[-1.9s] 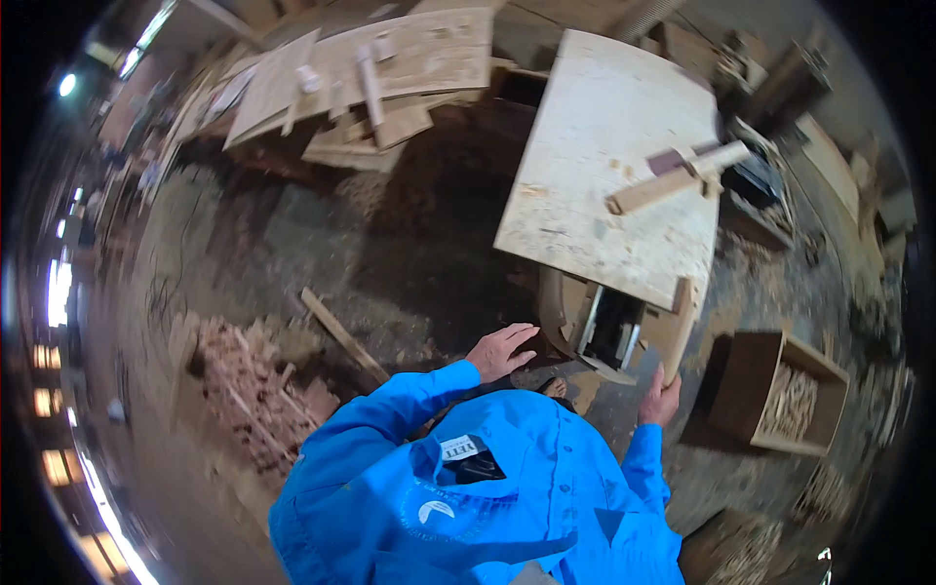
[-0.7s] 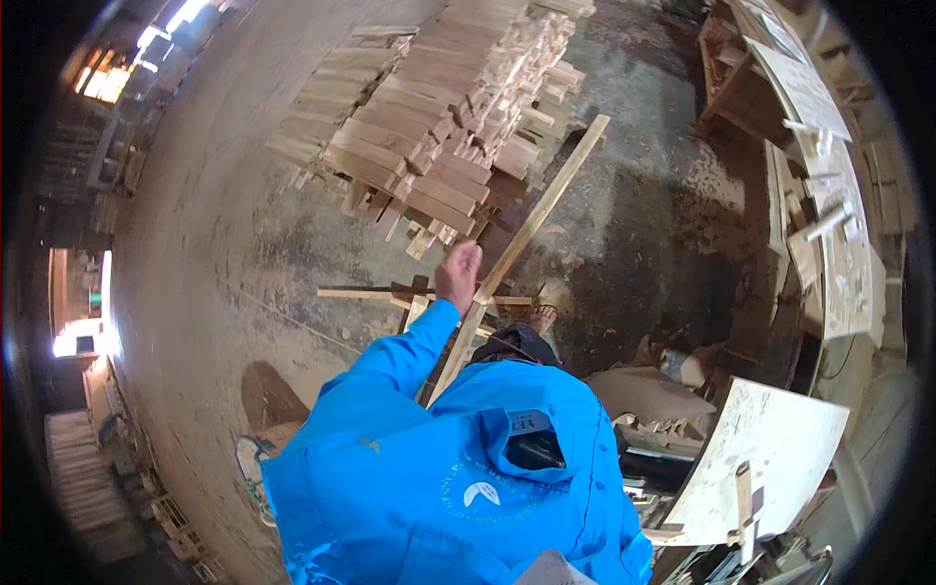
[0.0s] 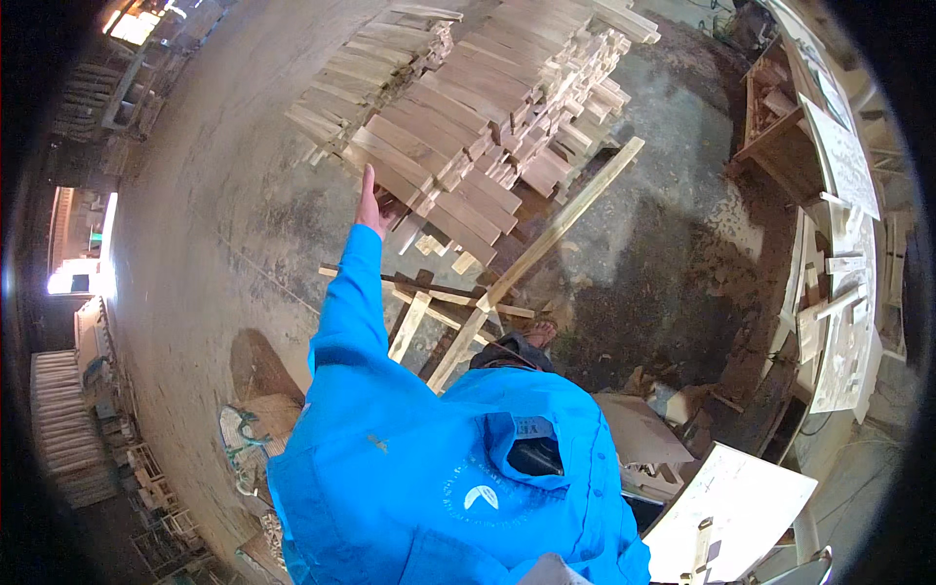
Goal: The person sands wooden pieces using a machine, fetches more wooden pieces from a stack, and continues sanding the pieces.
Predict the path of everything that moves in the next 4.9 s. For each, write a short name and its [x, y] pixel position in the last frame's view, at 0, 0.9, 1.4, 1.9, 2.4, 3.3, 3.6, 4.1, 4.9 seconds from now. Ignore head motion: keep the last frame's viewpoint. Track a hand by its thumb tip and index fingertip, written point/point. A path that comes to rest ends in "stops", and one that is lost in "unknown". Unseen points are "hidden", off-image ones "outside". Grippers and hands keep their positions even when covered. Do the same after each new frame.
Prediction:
bundle of wooden pieces: [389, 164] [374, 197] [492, 143] [767, 327] [764, 483] [779, 491] stops
short wooden piece: hidden hidden hidden hidden hidden [758, 511] [755, 508] [743, 509] [708, 545]
sliding plywood table with handle and wooden fence: [727, 524] [722, 521] [718, 518] [721, 517] [713, 517] [706, 502] stops
left hand: [365, 167]/[385, 172] [339, 181]/[361, 174] [440, 127]/[485, 110] [790, 352]/[798, 330] [750, 496]/[780, 472] [734, 504]/[753, 505] [733, 507]/[744, 509] [738, 509]/[737, 517] [704, 552]/[715, 541]
right hand: [662, 499]/[654, 506] [649, 520]/[639, 525] [593, 534]/[580, 532] [582, 523]/[574, 525] [570, 535]/[564, 538] [559, 534]/[552, 537] stops

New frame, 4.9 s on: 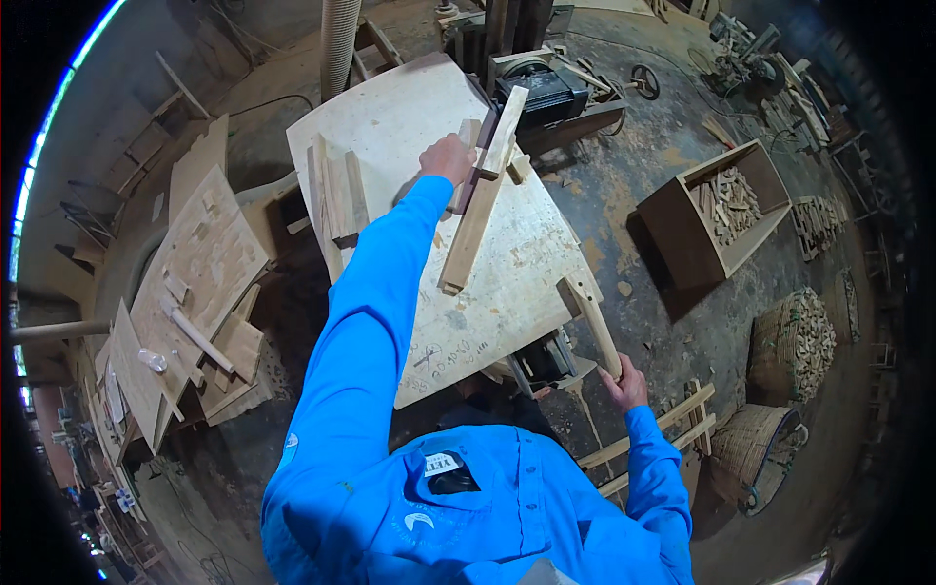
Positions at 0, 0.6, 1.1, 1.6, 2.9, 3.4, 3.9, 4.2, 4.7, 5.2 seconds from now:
short wooden piece: [465, 154] [468, 154] [472, 156] [474, 153] [472, 146] [472, 138] [479, 134] [483, 135] [480, 135] [481, 151]
left hand: [475, 152]/[453, 149] [483, 179]/[465, 169] [481, 184]/[467, 176] [481, 179]/[470, 168] [464, 165]/[454, 161] [467, 156]/[458, 151] [476, 149]/[465, 144] [479, 152]/[469, 147] [471, 157]/[465, 141] [464, 186]/[467, 161]
right hand: [601, 370]/[612, 354] [606, 370]/[617, 354] [600, 359]/[615, 356] [603, 369]/[618, 366] [582, 363]/[598, 366] [579, 356]/[594, 356] [586, 349]/[600, 350] [590, 350]/[604, 353] [594, 356]/[610, 361] [594, 363]/[608, 365]

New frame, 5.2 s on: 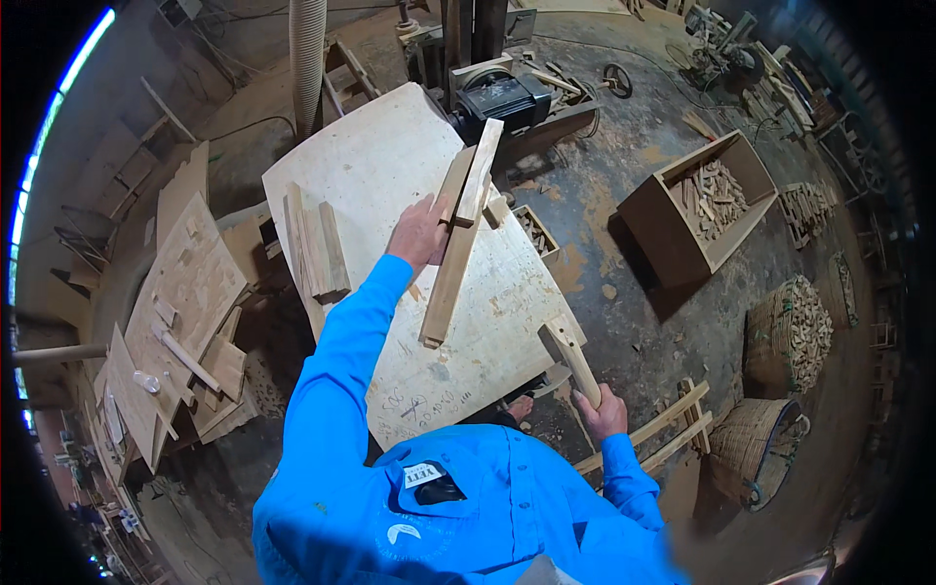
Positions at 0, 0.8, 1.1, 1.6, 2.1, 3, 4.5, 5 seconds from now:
short wooden piece: [453, 184] [457, 172] [458, 171] [455, 164] [453, 162] [459, 163] stops
left hand: [438, 222]/[439, 196] [448, 201]/[457, 180] [448, 198]/[457, 179] [449, 188]/[457, 173] [447, 181]/[456, 169] [451, 179]/[444, 167] [456, 183]/[459, 174] [458, 173]/[460, 167]

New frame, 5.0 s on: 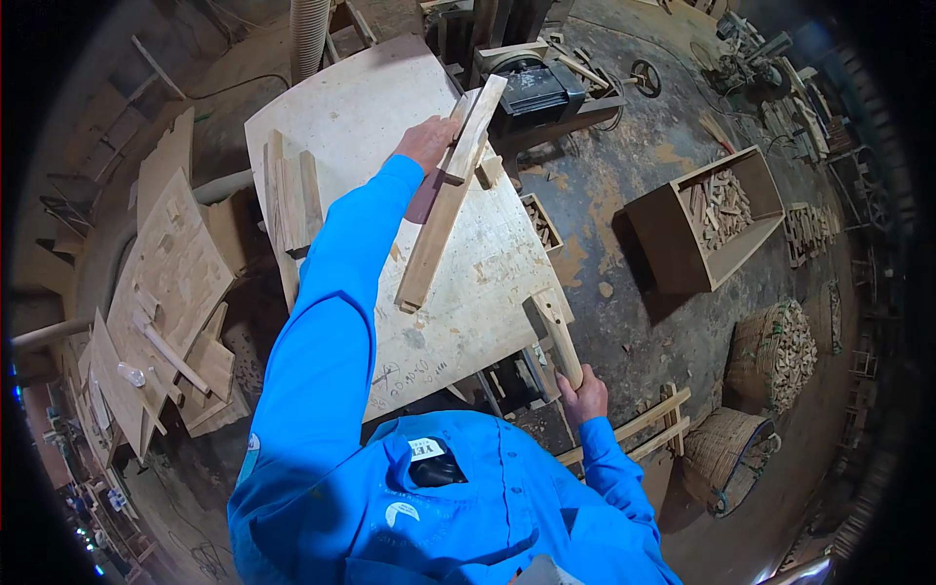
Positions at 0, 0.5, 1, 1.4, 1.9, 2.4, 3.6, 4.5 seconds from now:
left hand: [452, 136]/[455, 130] [450, 129]/[456, 123] [453, 130]/[445, 127] [461, 131]/[453, 125] [446, 144]/[450, 129] [451, 138]/[456, 133] [452, 122]/[455, 120] [462, 125]/[459, 107]

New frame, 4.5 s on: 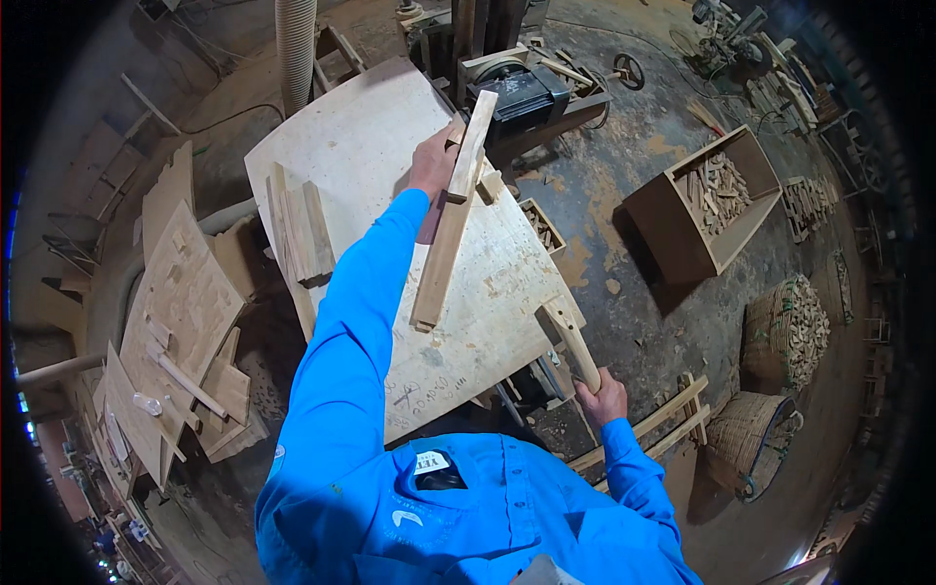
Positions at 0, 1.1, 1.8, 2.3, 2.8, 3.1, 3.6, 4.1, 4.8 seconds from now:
short wooden piece: [452, 143] [470, 207] [534, 203] [497, 186] [492, 184] [485, 182] [483, 177] [456, 132] [436, 112]
sliding plywood table with handle and wooden fence: [407, 241] [414, 250] [414, 250] [414, 250] [414, 250] [414, 250] [414, 250] [396, 199] [378, 171]
left hand: [453, 143]/[449, 124] [444, 204]/[456, 208] [486, 238]/[482, 234] [498, 230]/[479, 189] [502, 221]/[486, 188] [494, 223]/[477, 190] [490, 220]/[478, 184] [463, 167]/[450, 138] [445, 137]/[433, 112]
right hand: [576, 381]/[590, 376] [577, 383]/[598, 358] [530, 209]/[532, 194] [504, 173]/[507, 168] [514, 184]/[520, 175] [585, 352]/[600, 324] [582, 405]/[593, 387] [561, 346]/[573, 336] [542, 302]/[555, 296]

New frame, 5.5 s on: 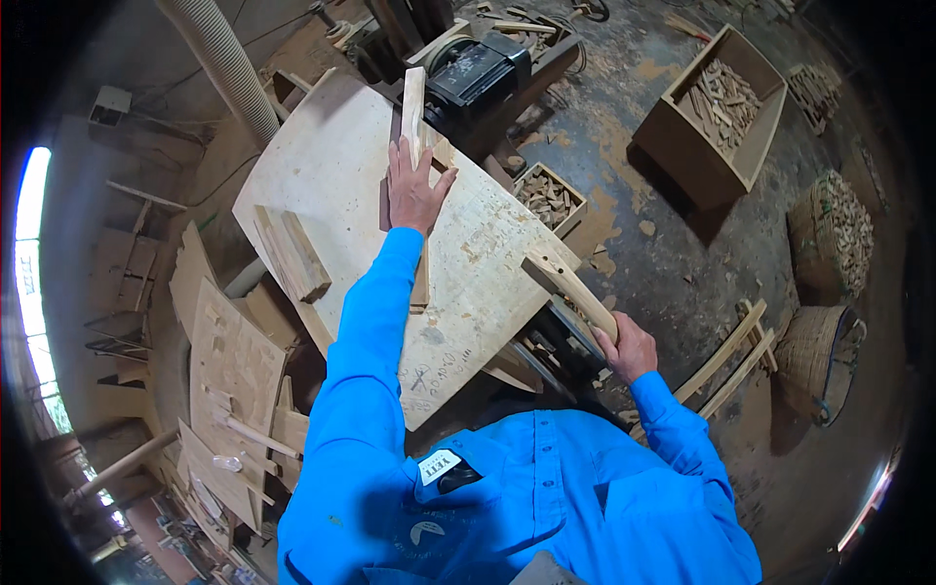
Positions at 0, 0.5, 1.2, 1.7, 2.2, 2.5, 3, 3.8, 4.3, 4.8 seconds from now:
short wooden piece: hidden hidden hidden [337, 294] [349, 270] [359, 251] [443, 172] [440, 168] [442, 166] [419, 153]
sliding plywood table with handle and wooden fence: [396, 237] [423, 270] [427, 280] [427, 276] [431, 274] [433, 273] [436, 274] [433, 272] [434, 266] [416, 248]
left hand: [454, 172]/[428, 147] [483, 176]/[452, 136] [471, 329]/[432, 308] [353, 322]/[317, 317] [387, 286]/[355, 270] [387, 270]/[363, 257] [450, 195]/[433, 178] [448, 195]/[433, 178] [475, 195]/[442, 181] [449, 178]/[419, 165]
right hand: [597, 330]/[610, 319] [619, 369]/[631, 353] [624, 378]/[633, 366] [632, 368]/[640, 356] [641, 363]/[649, 351] [646, 363]/[655, 353] [647, 367]/[657, 358] [639, 367]/[650, 358] [634, 373]/[646, 364] [618, 360]/[631, 353]

